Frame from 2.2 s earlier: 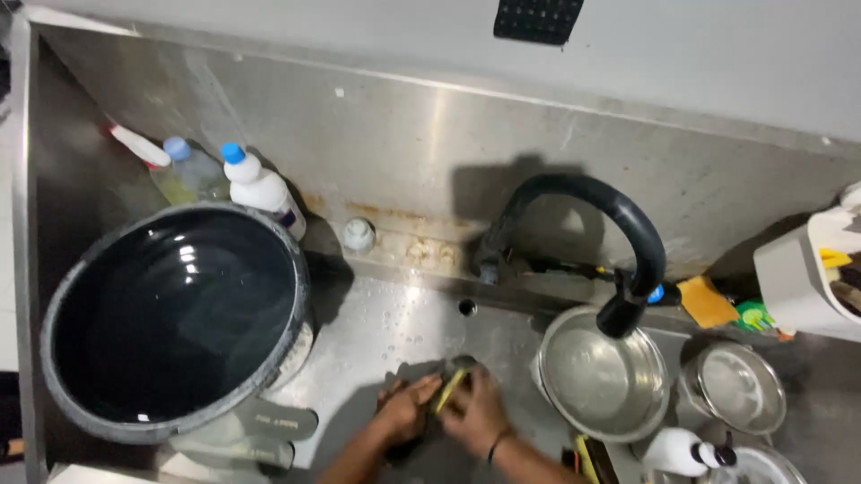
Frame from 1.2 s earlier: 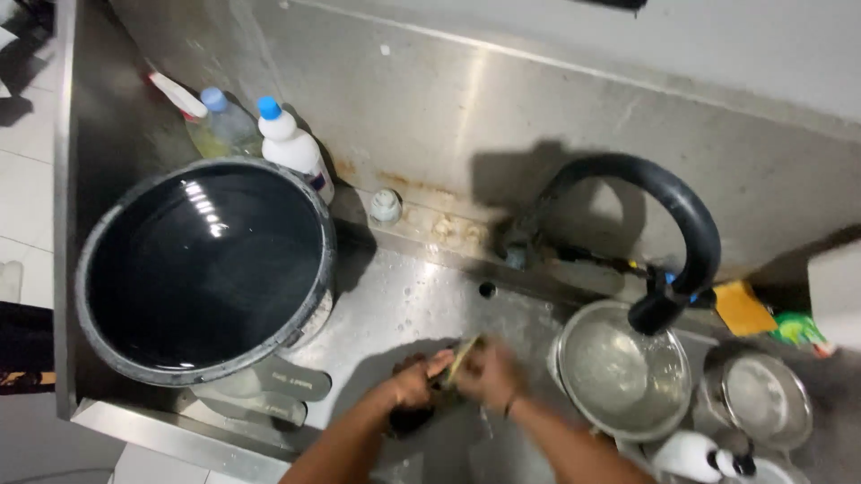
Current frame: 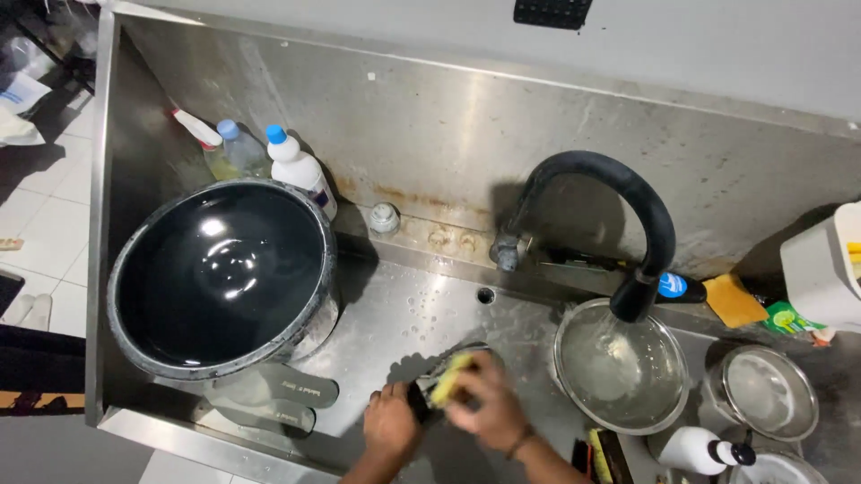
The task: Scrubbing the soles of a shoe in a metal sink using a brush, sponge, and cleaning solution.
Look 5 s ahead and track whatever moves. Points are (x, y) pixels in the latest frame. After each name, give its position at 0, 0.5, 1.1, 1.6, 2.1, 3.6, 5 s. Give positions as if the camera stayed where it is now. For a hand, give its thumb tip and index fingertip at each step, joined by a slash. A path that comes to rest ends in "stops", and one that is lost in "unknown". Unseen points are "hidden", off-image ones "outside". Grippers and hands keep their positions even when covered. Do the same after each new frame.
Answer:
yellow-bristled scrub brush: (455, 380) (441, 399) (462, 363) hidden hidden (447, 351) (577, 346)
left hand: (408, 410)/(408, 395) (439, 411)/(437, 396) (436, 404)/(434, 400) (418, 430)/(420, 426) unknown
right hand: (460, 388)/(461, 371) (442, 399)/(442, 399) (449, 388)/(454, 374) (531, 422)/(543, 413) (446, 415)/(457, 414) (431, 348)/(441, 343) (557, 349)/(569, 347)

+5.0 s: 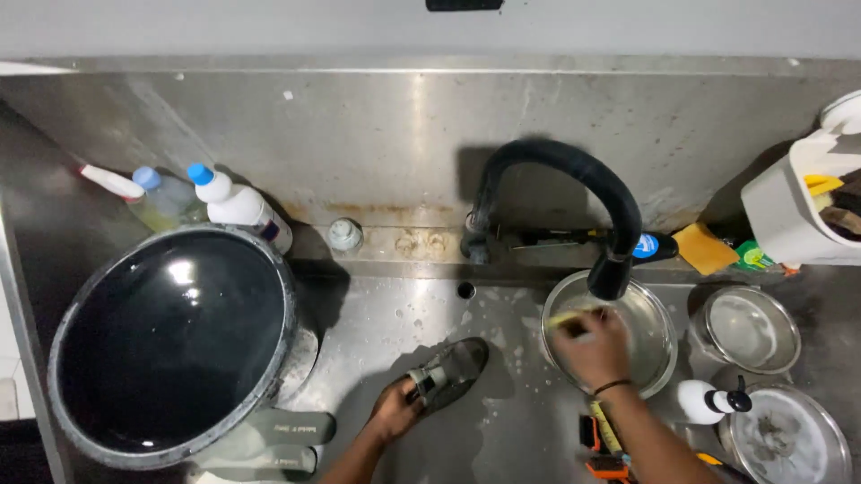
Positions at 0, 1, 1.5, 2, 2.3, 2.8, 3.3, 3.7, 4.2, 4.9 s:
yellow-bristled scrub brush: (570, 324) (429, 372) (471, 349) (604, 333) (444, 370) (468, 328) (589, 336) (460, 378) (472, 359) (475, 362)
left hand: (425, 399)/(433, 382) (437, 402)/(438, 380) (429, 387)/(422, 385) (445, 385)/(430, 381) (441, 394)/(431, 369) (437, 392)/(421, 354) (445, 387)/(455, 370) (437, 377)/(462, 368) (439, 378)/(461, 362) (457, 388)/(447, 370)
right hand: (552, 332)/(563, 327) (424, 380)/(428, 368) (459, 357)/(467, 339) (577, 336)/(591, 323) (450, 382)/(445, 361) (450, 352)/(456, 335) (567, 342)/(577, 334) (463, 389)/(466, 368) (474, 364)/(478, 351) (488, 362)/(488, 350)

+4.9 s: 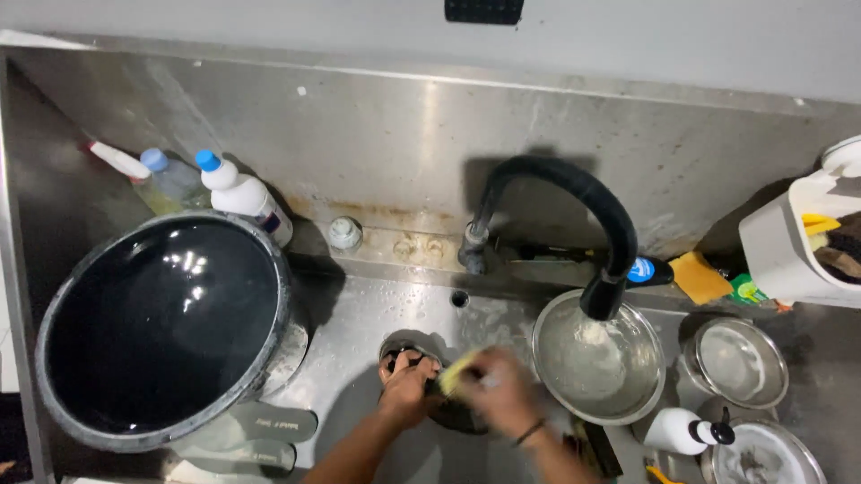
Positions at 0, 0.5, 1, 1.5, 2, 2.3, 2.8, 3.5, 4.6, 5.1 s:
dark grey sneaker: (439, 387) (439, 386) (441, 392) (439, 398) (441, 397) (441, 398) (426, 399) (442, 384) (452, 393) (441, 381)
yellow-bristled scrub brush: (461, 372) (480, 361) (565, 355) (477, 366) (467, 377) (589, 365) (489, 362) (469, 335) (461, 384) (455, 367)
left hand: (440, 396)/(433, 377) (438, 398)/(432, 372) (458, 395)/(430, 374) (425, 401)/(439, 386) (427, 395)/(437, 394) (423, 394)/(426, 395) (402, 417)/(416, 392) (424, 381)/(422, 392) (428, 394)/(435, 398) (420, 388)/(421, 392)
right hand: (474, 373)/(475, 361) (463, 366)/(469, 362) (547, 358)/(559, 351) (460, 369)/(465, 358) (455, 382)/(461, 371) (565, 364)/(581, 352) (472, 368)/(482, 363) (449, 370)/(450, 345) (457, 429)/(450, 382) (453, 398)/(450, 378)

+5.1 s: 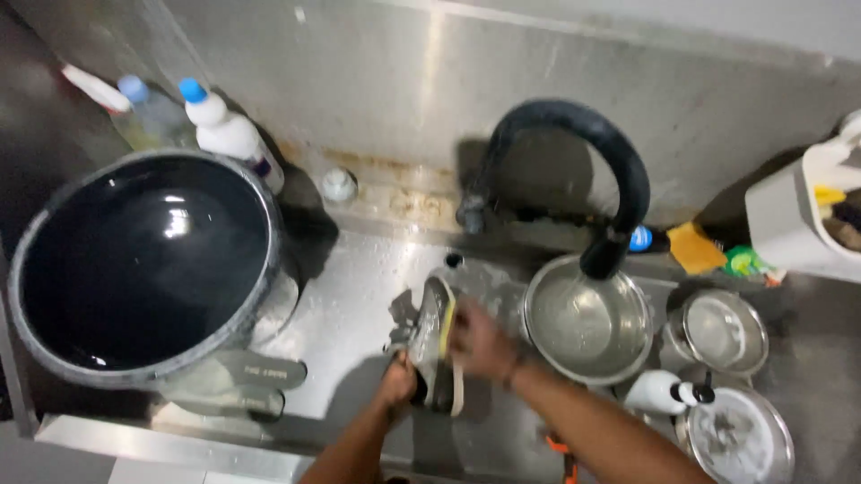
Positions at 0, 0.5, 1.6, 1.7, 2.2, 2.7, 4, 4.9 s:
dark grey sneaker: (433, 347) (424, 350) (396, 357) (398, 349) (396, 343) (412, 341) (429, 359) (420, 384)
yellow-bristled scrub brush: (449, 329) (455, 428) (419, 331) (457, 302) (434, 319) (568, 343) (556, 341) (464, 371)
left hand: (412, 353)/(413, 357) (398, 361)/(407, 371) (387, 413)/(380, 340) (391, 411)/(379, 342) (390, 404)/(378, 337) (412, 341)/(400, 297) (419, 366)/(400, 319) (392, 402)/(395, 329)
right hand: (446, 360)/(444, 340) (465, 446)/(453, 425) (412, 353)/(412, 340) (432, 324)/(437, 315) (417, 348)/(426, 316) (547, 338)/(557, 334) (539, 345)/(551, 340) (452, 372)/(457, 356)

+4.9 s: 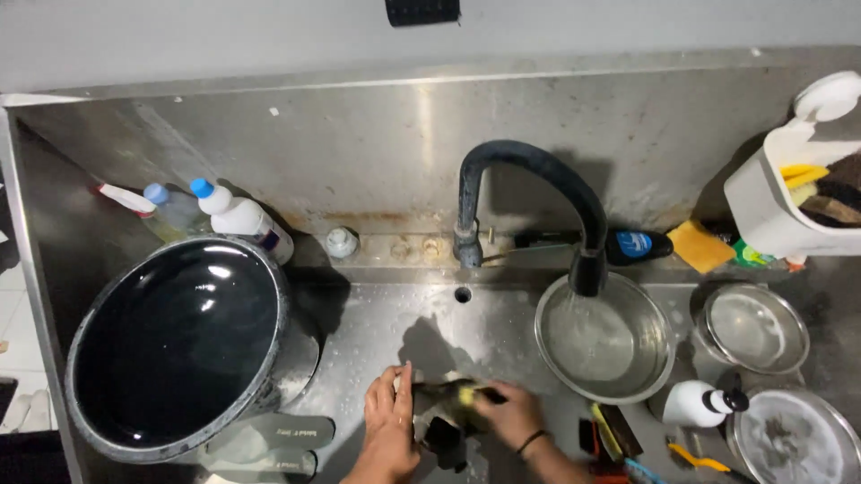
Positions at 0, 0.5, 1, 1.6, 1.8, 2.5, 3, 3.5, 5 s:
dark grey sneaker: (439, 414) (442, 408) (443, 386) (441, 397) (431, 385) (431, 399) (427, 402) (433, 395) (437, 402)
yellow-bristled scrub brush: (480, 395) (454, 407) (563, 356) (493, 369) (449, 373) (430, 402) (491, 362) (476, 372) (496, 376)
left hand: (415, 436)/(406, 363) (419, 443)/(417, 370) (428, 426)/(413, 366) (415, 438)/(409, 376) (436, 445)/(403, 380) (412, 440)/(404, 372) (398, 446)/(393, 385) (408, 432)/(409, 375) (401, 440)/(406, 379)
right hand: (468, 397)/(472, 381) (455, 414)/(459, 400) (543, 358)/(555, 351) (474, 374)/(478, 359) (443, 392)/(445, 378) (441, 392)/(440, 388) (478, 366)/(492, 354) (482, 380)/(483, 366) (472, 382)/(476, 371)

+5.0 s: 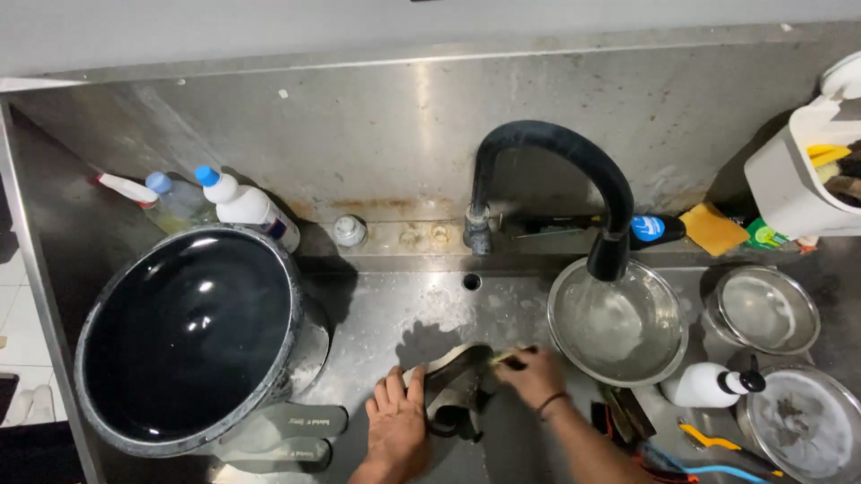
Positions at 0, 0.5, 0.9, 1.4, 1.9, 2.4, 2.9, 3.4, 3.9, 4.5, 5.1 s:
dark grey sneaker: (451, 387) (441, 385) (458, 387) (472, 369) (474, 363) (468, 356) (472, 363) (473, 353) stops
yellow-bristled scrub brush: (509, 360) (465, 374) (602, 335) (480, 426) (476, 408) (492, 355) (607, 332) (501, 437) (482, 379) (534, 330) (496, 432)
left hand: (416, 425)/(418, 364) (412, 417)/(411, 370) (434, 438)/(429, 385) (443, 423)/(455, 374) (441, 428)/(456, 376) (444, 423)/(455, 373) (449, 442)/(455, 374) (440, 414)/(456, 364) (435, 431)/(461, 369) (434, 427)/(460, 369) (444, 425)/(457, 369)
right hand: (485, 367)/(488, 356) (456, 397)/(462, 381) (579, 339)/(601, 319) (478, 441)/(471, 403) (478, 420)/(470, 394) (484, 400)/(486, 393) (590, 343)/(602, 315) (499, 435)/(474, 394) (495, 395)/(485, 363) (539, 349)/(542, 303) (494, 441)/(476, 402)

